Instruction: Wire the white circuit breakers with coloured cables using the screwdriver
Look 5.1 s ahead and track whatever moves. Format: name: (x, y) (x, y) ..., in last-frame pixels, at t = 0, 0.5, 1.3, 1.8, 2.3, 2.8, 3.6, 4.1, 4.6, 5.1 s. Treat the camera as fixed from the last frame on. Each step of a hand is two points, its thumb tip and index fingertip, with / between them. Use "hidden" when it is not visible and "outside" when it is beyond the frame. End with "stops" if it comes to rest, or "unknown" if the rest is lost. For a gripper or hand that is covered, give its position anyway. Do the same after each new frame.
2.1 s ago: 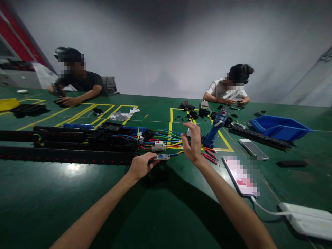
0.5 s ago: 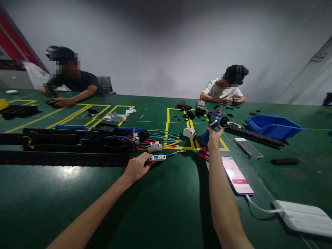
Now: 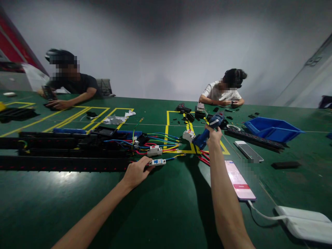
blue cordless screwdriver: (212, 127) (216, 120) (203, 133) (152, 191) (131, 219) (130, 221) (131, 220) (129, 223) (129, 223) (131, 221)
right hand: (206, 123)/(213, 124) (217, 111)/(217, 114) (195, 117)/(200, 118) (129, 223)/(144, 173) outside/(126, 217) outside/(125, 223) outside/(124, 223) outside/(124, 220) outside/(118, 228) outside/(124, 221)

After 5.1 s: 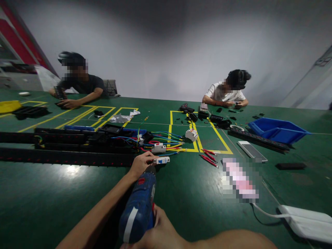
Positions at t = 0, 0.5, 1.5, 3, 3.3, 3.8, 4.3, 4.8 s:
blue cordless screwdriver: (139, 207) (140, 207) (142, 201) (140, 203) (140, 204) (139, 206) (138, 208) (139, 205)
right hand: outside/(132, 208) outside/(129, 214) outside/(131, 228) outside/(132, 230) outside/(130, 229) outside/(130, 227) outside/(128, 226) outside/(132, 226)

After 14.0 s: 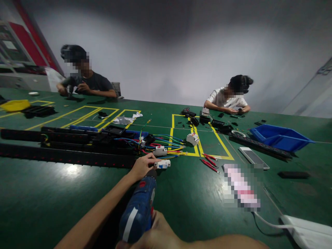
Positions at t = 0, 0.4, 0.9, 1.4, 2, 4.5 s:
blue cordless screwdriver: (139, 210) (140, 208) (146, 201) (169, 193) (207, 166) (224, 135)
right hand: outside/(128, 226) outside/(128, 228) (119, 241)/(134, 228) (143, 235)/(147, 213) (200, 145)/(196, 140) (222, 132)/(222, 132)

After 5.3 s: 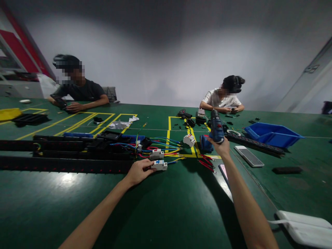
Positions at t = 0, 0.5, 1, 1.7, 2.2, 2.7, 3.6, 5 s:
short red cable: hidden hidden hidden hidden hidden hidden (198, 156) (171, 161)
left hand: (155, 169)/(157, 165) (155, 169)/(156, 165) (155, 169)/(156, 166) (155, 169)/(156, 165) (156, 166)/(157, 155) (157, 168)/(164, 159) (155, 169)/(163, 160) (155, 168)/(161, 160)

